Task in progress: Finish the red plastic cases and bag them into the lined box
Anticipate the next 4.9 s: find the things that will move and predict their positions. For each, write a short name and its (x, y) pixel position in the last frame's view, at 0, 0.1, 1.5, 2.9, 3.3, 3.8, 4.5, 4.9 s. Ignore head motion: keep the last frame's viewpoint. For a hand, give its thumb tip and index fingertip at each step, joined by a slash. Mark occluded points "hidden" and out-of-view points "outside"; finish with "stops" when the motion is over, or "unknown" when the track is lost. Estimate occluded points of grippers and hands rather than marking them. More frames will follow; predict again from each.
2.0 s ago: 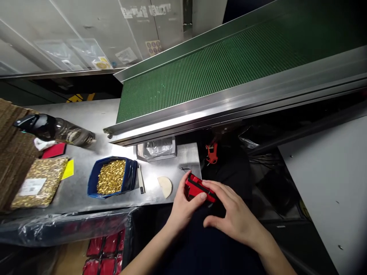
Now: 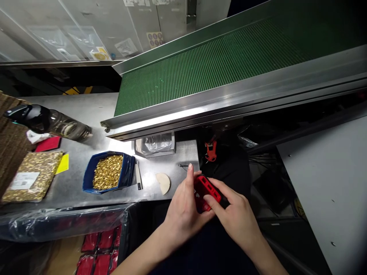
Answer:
red plastic case with black trim: (206, 191) (207, 198) (204, 225) (199, 241) (199, 240) (200, 240) outside (216, 274)
small metal nail clipper: (183, 166) (183, 166) (183, 166) (209, 195) (206, 199) (206, 197) (228, 218) (238, 225)
left hand: (213, 210)/(190, 168) (218, 223)/(191, 166) (188, 194)/(214, 199) (185, 248)/(217, 218) (187, 242)/(217, 222) (188, 244)/(217, 223) outside/(226, 257) outside/(229, 249)
right hand: (208, 198)/(207, 181) (213, 195)/(209, 182) (212, 179)/(209, 180) (205, 196)/(207, 197) (203, 201)/(204, 202) (205, 199)/(205, 199) (228, 219)/(227, 219) (238, 225)/(232, 219)

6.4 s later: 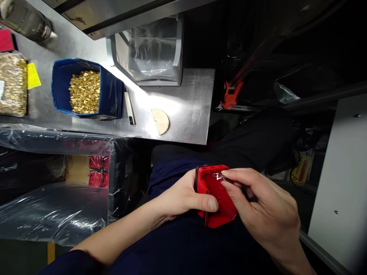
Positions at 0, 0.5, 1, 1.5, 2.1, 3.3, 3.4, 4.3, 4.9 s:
red plastic case with black trim: (216, 196) (214, 198) (213, 197) (213, 196) (193, 168) (207, 165) (206, 164) (210, 153) (209, 156)
small metal nail clipper: (220, 177) (209, 175) (207, 173) (198, 115) (190, 107) stops
left hand: (222, 207)/(232, 186) (217, 206)/(232, 193) (212, 201)/(231, 192) (200, 195)/(227, 180) (182, 145)/(193, 147) (203, 141)/(215, 149) (200, 138)/(214, 148) (199, 142)/(205, 126) (207, 144)/(213, 132)
right hand: (227, 183)/(222, 178) (223, 187)/(213, 177) (222, 186)/(213, 176) (197, 118)/(196, 114) (205, 183)/(203, 173) (204, 172)/(200, 168) (203, 169)/(199, 166) (213, 163)/(207, 159) (211, 164)/(214, 173)

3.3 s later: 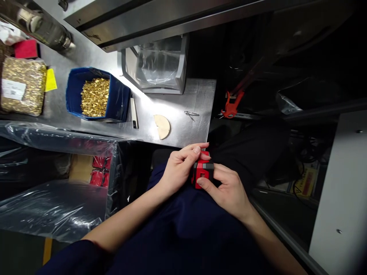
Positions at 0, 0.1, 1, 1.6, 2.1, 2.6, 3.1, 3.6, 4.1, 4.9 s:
red plastic case with black trim: (202, 173) (202, 172) (206, 161) (205, 165) (201, 164) (205, 157) (208, 160) (219, 156) (208, 159) (154, 172)
left hand: (200, 149)/(211, 158) (197, 147)/(210, 157) (196, 151)/(203, 135) (203, 153)/(210, 141) (197, 142)/(206, 146) (213, 180)/(202, 132) (215, 191)/(203, 134) (217, 190)/(206, 135) (176, 144)/(193, 134) (132, 156)/(157, 148)
right hand: (199, 179)/(196, 175) (198, 177)/(195, 174) (208, 172)/(203, 167) (206, 173)/(209, 181) (204, 166)/(201, 173) (211, 155)/(206, 167) (213, 153)/(206, 164) (233, 145)/(224, 151) (216, 151)/(208, 154) (157, 132)/(159, 118)

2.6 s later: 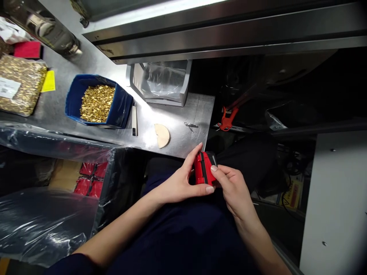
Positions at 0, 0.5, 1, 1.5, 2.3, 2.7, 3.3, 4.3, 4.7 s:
red plastic case with black trim: (205, 169) (208, 172) (218, 168) (208, 170) (153, 182) (175, 182) (237, 187) (186, 207) (185, 211)
beige half-round pad: (162, 135) (162, 135) (162, 135) (161, 136) (159, 137) (162, 137) (164, 136) (222, 186) (192, 220)
left hand: (214, 192)/(202, 144) (215, 203)/(204, 146) (216, 202)/(207, 148) (180, 156)/(195, 146) (133, 165)/(157, 157) (156, 159)/(185, 156) (205, 163)/(236, 159) (169, 182)/(194, 179) (177, 182)/(194, 183)
right hand: (211, 166)/(206, 178) (214, 165)/(206, 175) (231, 158)/(222, 163) (216, 163)/(207, 166) (157, 141)/(160, 128) (160, 143)/(161, 132) (163, 141)/(163, 134) (220, 190)/(217, 176) (198, 227)/(198, 227)

